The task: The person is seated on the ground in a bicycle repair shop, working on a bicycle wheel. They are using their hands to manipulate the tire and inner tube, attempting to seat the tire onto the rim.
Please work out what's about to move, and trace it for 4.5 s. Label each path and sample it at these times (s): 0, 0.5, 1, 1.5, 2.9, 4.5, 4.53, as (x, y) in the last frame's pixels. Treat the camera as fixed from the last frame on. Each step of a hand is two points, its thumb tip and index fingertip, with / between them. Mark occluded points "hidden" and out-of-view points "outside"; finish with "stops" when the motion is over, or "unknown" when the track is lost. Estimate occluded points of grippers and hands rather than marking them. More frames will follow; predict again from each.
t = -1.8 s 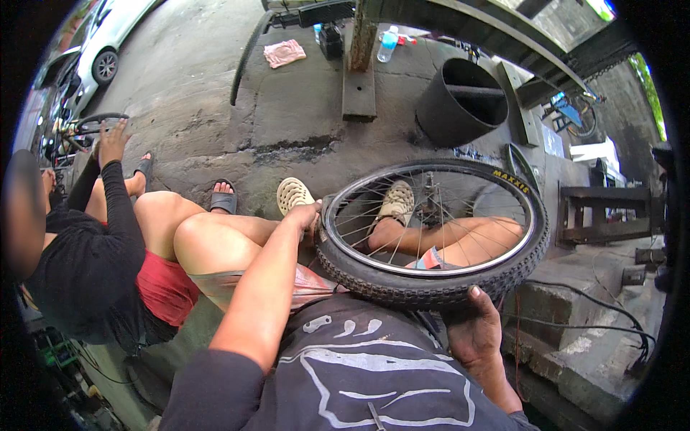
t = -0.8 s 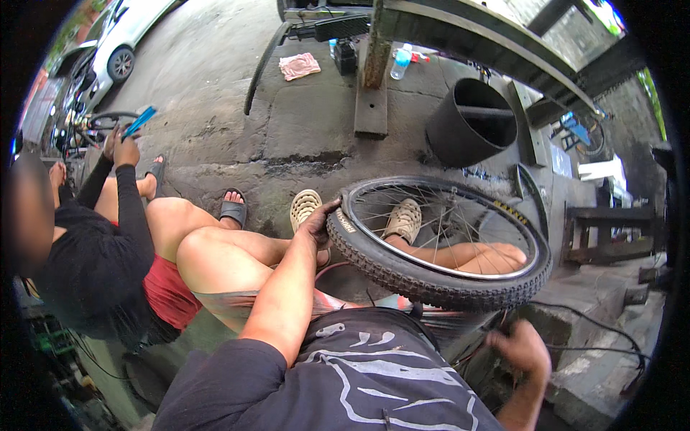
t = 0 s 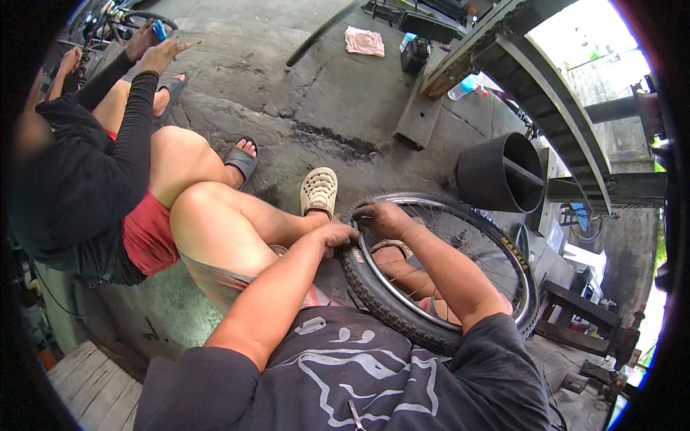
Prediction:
bicycle wheel with black knobby tire and inner tube: (440, 272) (439, 274) (437, 272) (435, 269) (561, 192) (431, 207) (431, 209)
left hand: (359, 232)/(347, 232) (355, 258)/(352, 251) (346, 249)/(338, 234) (344, 235)/(332, 209) unknown
right hand: (360, 223)/(355, 216) (352, 234)/(346, 229) (353, 234)/(344, 231) (355, 222)/(349, 221) (622, 96)/(582, 23) (414, 225)/(443, 182) (416, 224)/(445, 182)

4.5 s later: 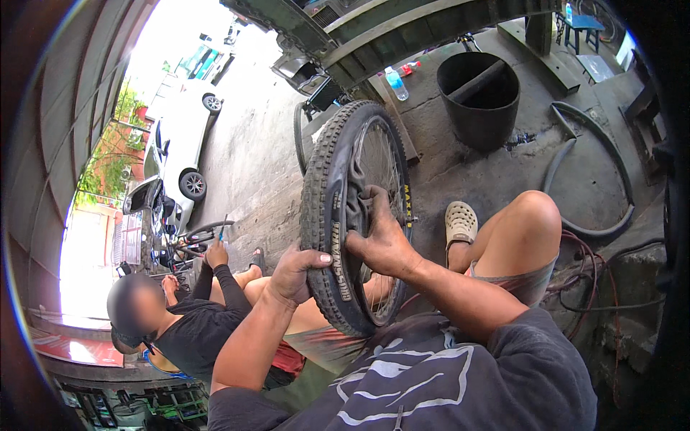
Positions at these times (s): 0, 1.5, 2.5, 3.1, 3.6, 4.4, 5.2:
bicycle wheel with black knobby tire and inner tube: (359, 219) (394, 209) (380, 213) (379, 221) (378, 224) (376, 225) (395, 215)
left hand: (323, 260)/(344, 238) (353, 271)/(382, 242) (366, 278)/(379, 257) (361, 309)/(402, 273) (360, 319)/(399, 279) (359, 324)/(392, 279) (376, 312)/(408, 271)
right hand: (350, 238)/(362, 193) (393, 247)/(385, 228) (390, 246)/(391, 238) (401, 259)/(396, 243) (400, 262)/(399, 246) (397, 246)/(403, 242) (414, 248)/(415, 240)

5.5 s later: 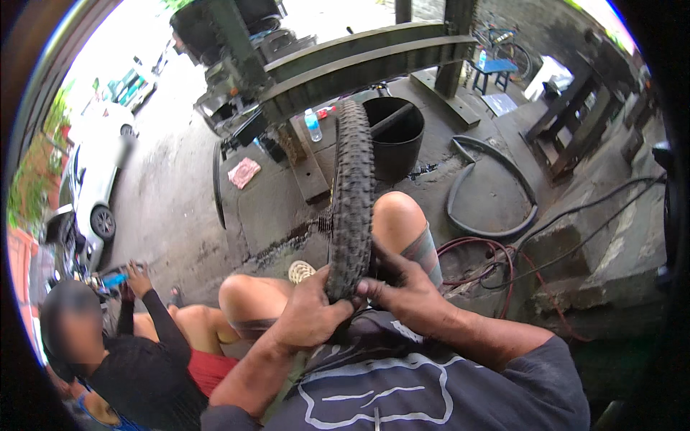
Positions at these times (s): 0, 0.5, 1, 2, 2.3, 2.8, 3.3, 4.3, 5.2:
bicycle wheel with black knobby tire and inner tube: (351, 210) (300, 229) (312, 225) (294, 221) (302, 224) (309, 219) (317, 212) (328, 215) (341, 208)
left hand: (352, 302)/(355, 275) (304, 324)/(319, 275) (303, 321)/(307, 282) (278, 326)/(284, 277) (293, 339)/(290, 298) (309, 278)/(232, 221) (269, 253)/(260, 220) (296, 240)/(276, 190) (298, 211)/(296, 165)
right hand: (357, 274)/(353, 240) (327, 255)/(319, 248) (328, 259)/(327, 250) (304, 301)/(295, 279) (303, 312)/(295, 288) (294, 294)/(296, 268) (277, 266)/(277, 244) (311, 193)/(305, 191) (312, 198)/(303, 199)

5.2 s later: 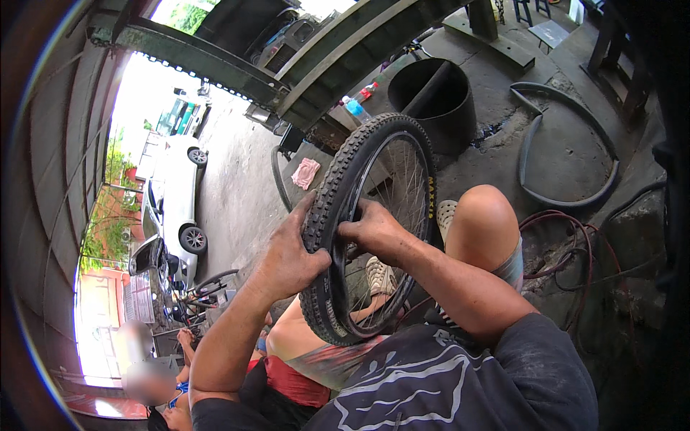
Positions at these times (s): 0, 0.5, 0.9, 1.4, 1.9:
bicycle wheel with black knobby tire and inner tube: (370, 226) (359, 229) stops
left hand: (318, 246)/(310, 194) (317, 263)/(316, 225) (305, 269)/(301, 227) (301, 259)/(295, 237) (302, 259)/(286, 236)
right hand: (336, 224)/(332, 221) (333, 207)/(327, 213) (323, 212)/(320, 215) (313, 213)/(314, 214) (306, 216)/(308, 215)

